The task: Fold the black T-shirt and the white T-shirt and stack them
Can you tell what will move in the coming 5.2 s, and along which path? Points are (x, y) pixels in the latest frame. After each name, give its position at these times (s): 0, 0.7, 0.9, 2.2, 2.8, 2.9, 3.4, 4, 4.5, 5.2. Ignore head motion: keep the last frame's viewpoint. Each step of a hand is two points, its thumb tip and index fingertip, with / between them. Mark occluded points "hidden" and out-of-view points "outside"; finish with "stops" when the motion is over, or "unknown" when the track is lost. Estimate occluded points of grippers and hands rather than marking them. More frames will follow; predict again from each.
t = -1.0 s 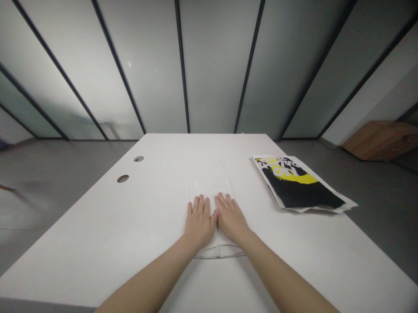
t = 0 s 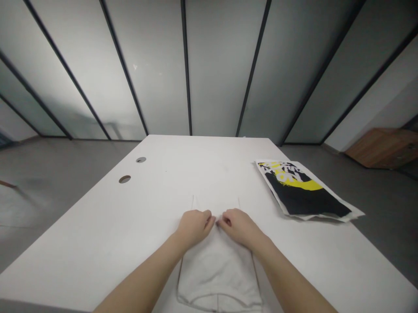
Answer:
left hand: (213, 217)/(208, 223) (202, 206)/(200, 203) (191, 199)/(194, 199) (195, 191)/(193, 193) (198, 199)/(193, 204) (197, 202)/(193, 206) (197, 203)/(193, 201) (201, 206)/(196, 210) (202, 205)/(196, 206) (193, 194)/(193, 198)
right hand: (220, 219)/(225, 228) (225, 212)/(225, 205) (238, 206)/(232, 199) (236, 197)/(237, 196) (236, 198)/(237, 207) (235, 201)/(239, 211) (237, 201)/(242, 213) (238, 203)/(240, 211) (241, 198)/(239, 204) (242, 196)/(239, 199)

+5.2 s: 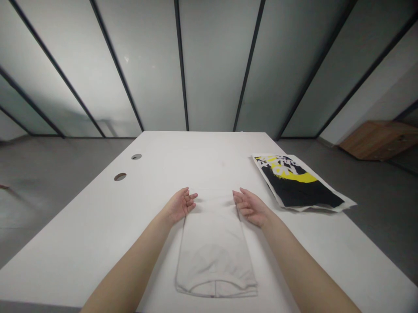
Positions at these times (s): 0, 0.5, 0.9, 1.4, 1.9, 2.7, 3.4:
small white T-shirt: (214, 241) (213, 237) (214, 237) (214, 236) (212, 230) (190, 207) (196, 213)
left hand: (189, 189)/(189, 193) (184, 187)/(183, 187) (208, 207)/(206, 194) (194, 197)/(193, 185) (213, 222)/(216, 204) (221, 231)/(221, 208) (202, 205)/(199, 195)
right hand: (239, 191)/(235, 193) (239, 185)/(234, 182) (215, 208)/(214, 194) (227, 198)/(231, 190) (224, 202)/(230, 190) (221, 202)/(225, 194) (223, 199)/(222, 203)

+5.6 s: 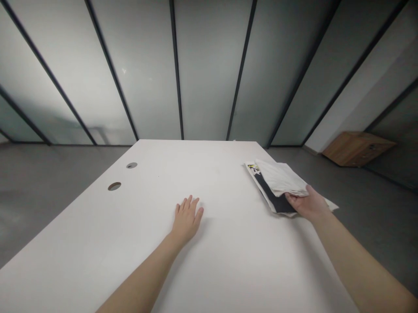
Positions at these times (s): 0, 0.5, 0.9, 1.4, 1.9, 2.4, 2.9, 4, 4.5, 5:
small white T-shirt: (282, 178) (287, 180) (288, 185) stops
left hand: (200, 209)/(197, 200) (200, 210)/(197, 202) (199, 212)/(195, 201) (189, 201)/(187, 189) (194, 205)/(193, 193) (194, 205)/(193, 193) (193, 205)/(192, 193) (193, 205)/(192, 193) (193, 207)/(192, 195) (195, 209)/(195, 210)
right hand: (304, 187)/(294, 182) (293, 195)/(293, 193) (250, 214)/(251, 220) (211, 203)/(212, 191) (209, 204)/(210, 193) (210, 204)/(211, 192) (211, 204)/(211, 192) (211, 203)/(211, 191) (211, 205)/(211, 194) (234, 192)/(229, 186)

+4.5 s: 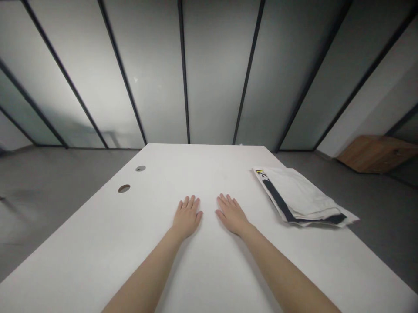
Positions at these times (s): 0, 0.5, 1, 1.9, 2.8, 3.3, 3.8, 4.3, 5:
small white T-shirt: (299, 192) (299, 192) (299, 192) (216, 228) (226, 230) (211, 230) (213, 229) (213, 227) (167, 209)
black T-shirt with yellow and white print: (278, 200) (278, 200) (278, 200) (278, 200) (278, 200) (278, 200) (278, 200) (278, 200) (302, 194)
left hand: (200, 212)/(198, 200) (202, 215)/(202, 216) (217, 241)/(213, 247) (215, 219)/(214, 230) (218, 217)/(218, 227) (179, 189)/(180, 193) (183, 232)/(173, 224) (109, 169)/(99, 177) unknown
right hand: (218, 211)/(217, 199) (241, 198)/(236, 192) (294, 196)/(293, 201) (228, 210)/(226, 216) (233, 208)/(232, 205) (237, 204)/(237, 211) (258, 197)/(262, 198) (280, 191)/(284, 191) (279, 199)/(282, 194)

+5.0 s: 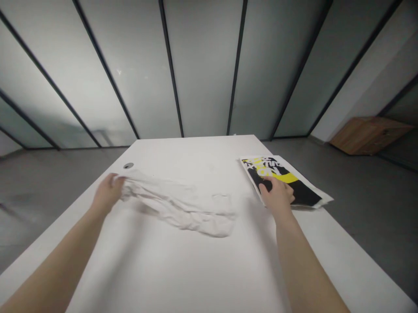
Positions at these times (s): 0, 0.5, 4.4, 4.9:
small white T-shirt: (146, 202) (111, 191) (95, 199) (95, 199)
black T-shirt with yellow and white print: (280, 180) (279, 180) (126, 204) (128, 205)
right hand: (261, 186)/(264, 181) (270, 180)/(270, 184) (209, 216)/(208, 216) (273, 195)/(276, 185)

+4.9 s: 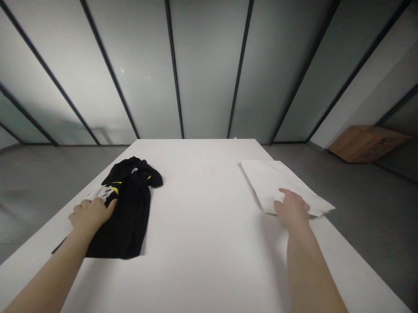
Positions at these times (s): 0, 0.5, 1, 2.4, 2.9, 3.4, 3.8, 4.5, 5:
black T-shirt with yellow and white print: (125, 206) (121, 207) (104, 211) stops
large white shirt: (282, 187) (281, 186) (260, 215) (226, 221) (223, 237) (215, 228) (212, 229) (135, 222) (77, 217)
right hand: (274, 201)/(276, 190) (281, 196)/(279, 197) (214, 216)/(216, 214) (199, 238)/(206, 199) (222, 210)/(217, 204) (228, 195)/(220, 199) (224, 198)/(214, 198) (244, 187)/(244, 193) (252, 189)/(255, 187)

